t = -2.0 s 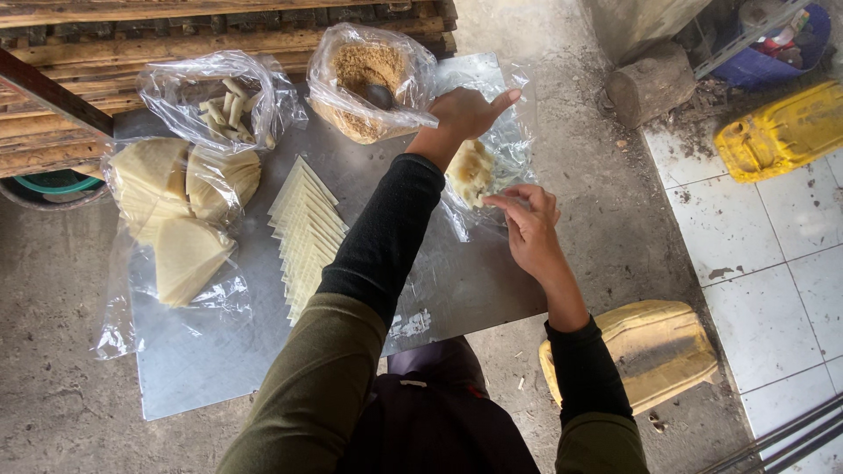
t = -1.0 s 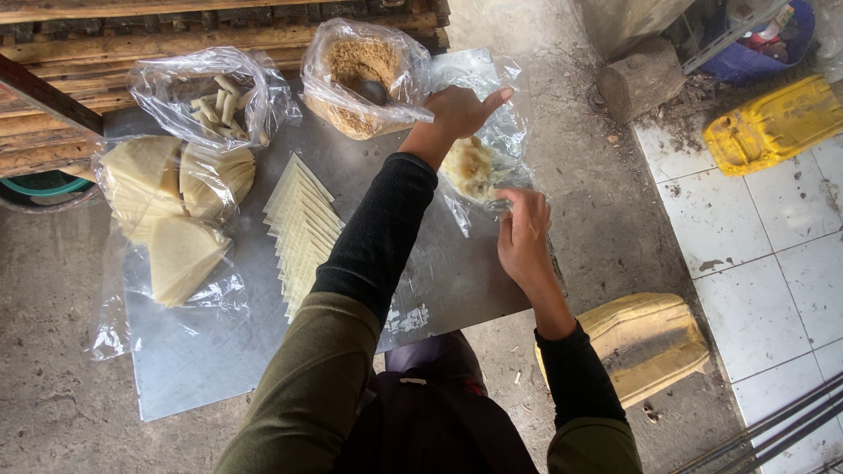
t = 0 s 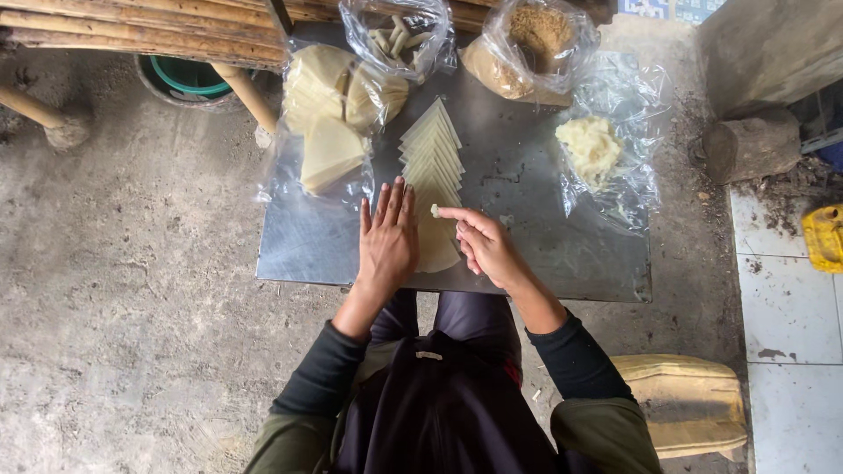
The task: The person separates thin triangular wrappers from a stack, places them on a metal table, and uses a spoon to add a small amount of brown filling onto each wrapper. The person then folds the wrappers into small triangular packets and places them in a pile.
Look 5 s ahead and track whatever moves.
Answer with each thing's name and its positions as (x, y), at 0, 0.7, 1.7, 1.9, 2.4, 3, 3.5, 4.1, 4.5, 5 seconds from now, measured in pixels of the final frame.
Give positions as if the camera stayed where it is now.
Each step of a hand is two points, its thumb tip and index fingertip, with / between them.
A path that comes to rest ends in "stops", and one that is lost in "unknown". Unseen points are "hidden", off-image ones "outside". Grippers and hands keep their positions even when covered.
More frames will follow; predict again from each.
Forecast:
left hand: (413, 221)/(406, 187) (420, 223)/(413, 189) (424, 220)/(418, 188) (425, 213)/(420, 192) (427, 198)/(421, 180) (426, 194)/(423, 173) (427, 193)/(424, 170) (429, 197)/(425, 171) (429, 197)/(423, 173) (428, 166)/(432, 152)
right hand: (458, 229)/(440, 212) (463, 227)/(446, 207) (478, 207)/(435, 197) (478, 197)/(437, 191) (474, 189)/(448, 183) (477, 170)/(448, 155) (437, 193)/(438, 154) (437, 209)/(442, 160) (447, 184)/(440, 152) (439, 161)/(432, 123)

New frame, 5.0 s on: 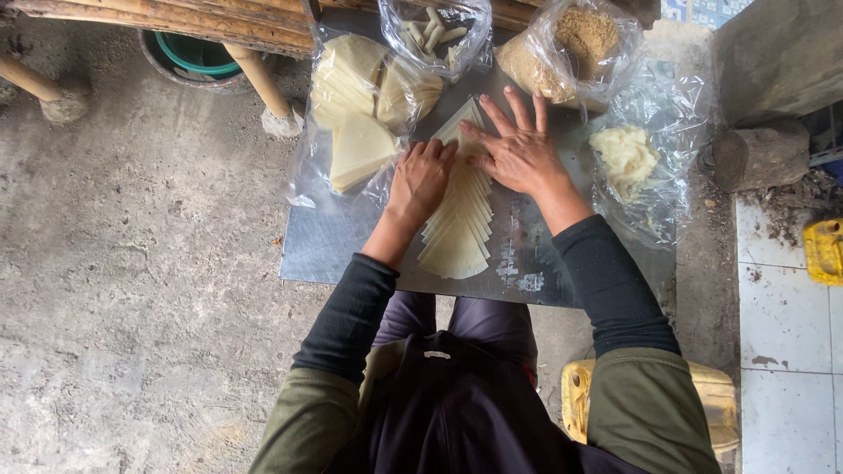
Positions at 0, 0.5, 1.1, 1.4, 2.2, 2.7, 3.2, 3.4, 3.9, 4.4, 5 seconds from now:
clear plastic bag of pale paste: (639, 149) (639, 149) (639, 149) (639, 149) (642, 151) (671, 133) (675, 131) (681, 119) (683, 115) (685, 105) (676, 108)
right hand: (461, 160)/(456, 121) (461, 165)/(467, 120) (471, 155)/(485, 112) (596, 199)/(592, 175) (718, 141)/(711, 146) (764, 112)/(756, 111) (760, 126)/(758, 119) (778, 103)/(778, 98) (806, 72)/(806, 63) (819, 43)/(825, 25) (763, 73)/(752, 72)

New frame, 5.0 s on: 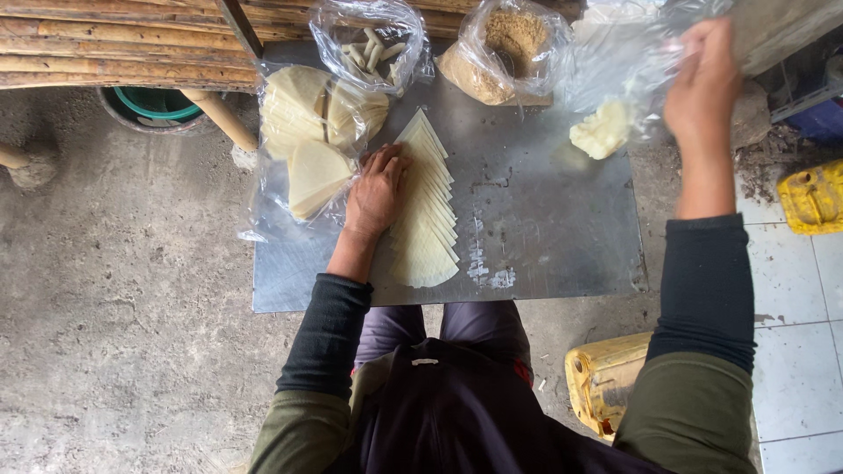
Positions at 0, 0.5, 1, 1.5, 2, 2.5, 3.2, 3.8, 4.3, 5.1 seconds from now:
clear plastic bag of pale paste: (622, 87) (608, 91) (605, 87) (647, 88) (595, 126) (598, 120) (615, 84) (588, 98) (583, 103) (597, 97)
right hand: (695, 43)/(685, 43) (627, 66)/(629, 83) (626, 46)/(626, 35) (776, 115)/(820, 70) (597, 178)/(592, 172) (600, 156)/(640, 118) (713, 25)/(738, 4) (561, 61)/(584, 48) (566, 56)/(573, 27) (602, 180)/(592, 149)

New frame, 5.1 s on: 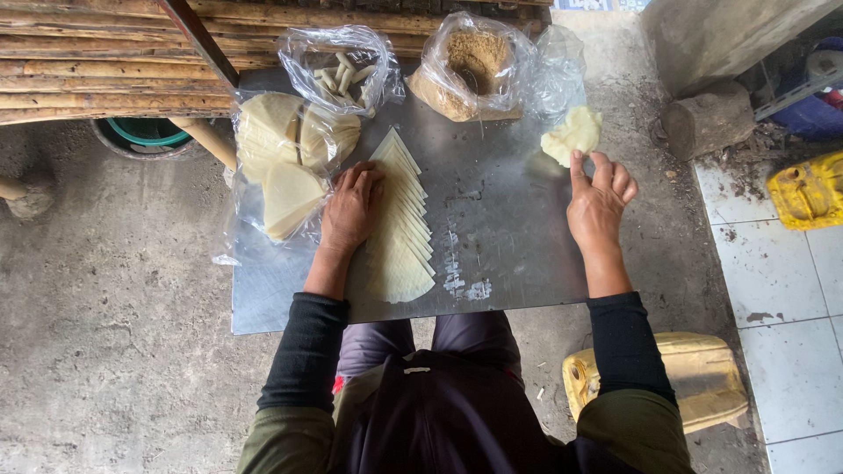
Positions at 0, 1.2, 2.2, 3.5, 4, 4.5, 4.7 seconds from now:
right hand: (583, 186)/(571, 156) (577, 190)/(567, 185) (438, 176)/(403, 164) (423, 135)/(399, 115) (436, 133)/(395, 119) (441, 138)/(399, 124) (435, 131)/(404, 111)

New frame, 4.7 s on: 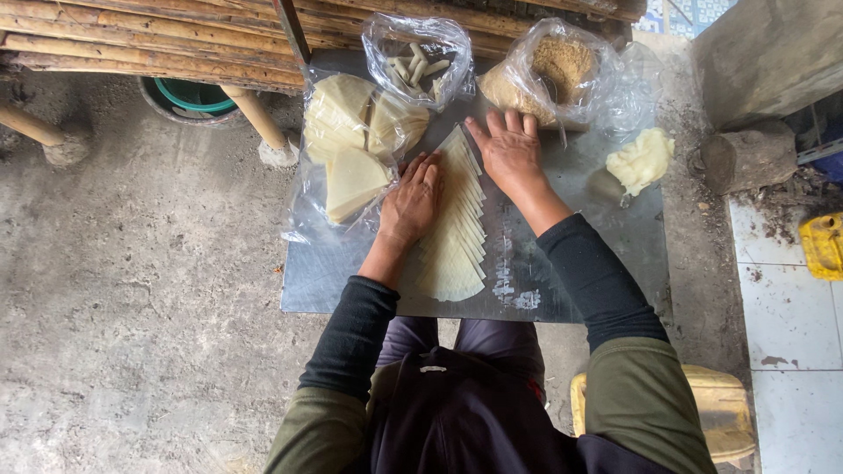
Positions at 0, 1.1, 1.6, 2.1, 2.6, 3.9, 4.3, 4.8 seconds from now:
metal spoon: hidden hidden (555, 90) (571, 87) (584, 90) (630, 221) (587, 232) (572, 238)
thin triangular wrapper: (452, 276) (452, 276) (452, 276) (452, 276) (452, 276) (506, 260) (437, 272) (438, 272)
left hand: (441, 181)/(437, 161) (442, 178)/(445, 165) (422, 263)/(414, 248) (428, 276)/(415, 264) (429, 271)/(420, 259) (482, 251)/(478, 245) (404, 269)/(402, 258) (414, 275)/(410, 258)
right hand: (489, 135)/(460, 111) (586, 173)/(600, 139) (557, 104)/(563, 82) (581, 105)/(580, 89) (618, 85)/(610, 80) (667, 246)/(663, 235) (623, 252)/(617, 243) (604, 257)/(599, 248)

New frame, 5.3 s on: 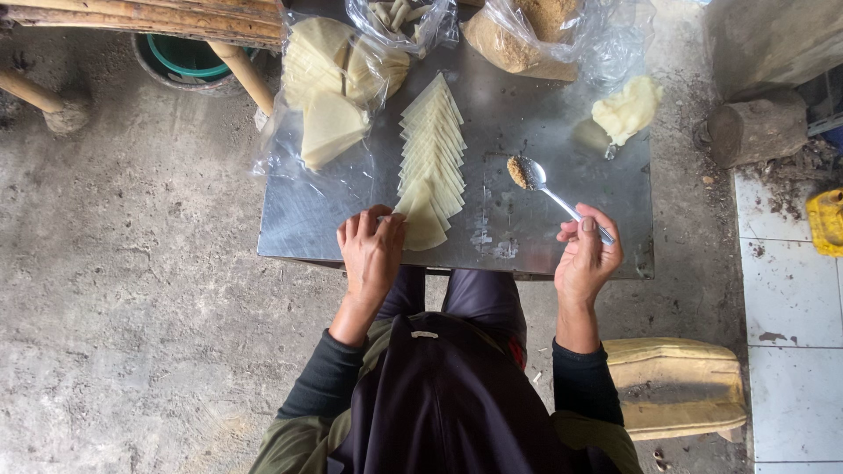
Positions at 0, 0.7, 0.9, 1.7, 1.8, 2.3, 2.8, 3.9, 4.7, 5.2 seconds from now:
metal spoon: (556, 199) (552, 199) (553, 200) (580, 200) (588, 201) (546, 231) (530, 240) (536, 36) hidden hidden
thin triangular wrapper: (420, 224) (428, 224) (429, 223) (511, 183) (509, 205) (488, 219) (491, 220) (495, 217) (490, 220) (491, 229)
left hand: (403, 226)/(399, 216) (429, 235)/(425, 226) (427, 239)/(426, 230) (487, 170)/(490, 167) (489, 201)/(490, 196) (467, 230)/(462, 220) (462, 234)/(461, 226) (470, 235)/(470, 223) (467, 237)/(468, 222) (472, 241)/(471, 230)
right hand: (589, 218)/(583, 210) (585, 220)/(580, 210) (587, 222)/(581, 212) (613, 225)/(610, 215) (620, 226)/(617, 217) (582, 250)/(575, 241) (558, 265)/(553, 256) (554, 56)/(549, 38) (513, 241)/(518, 231) (518, 248)/(518, 238)

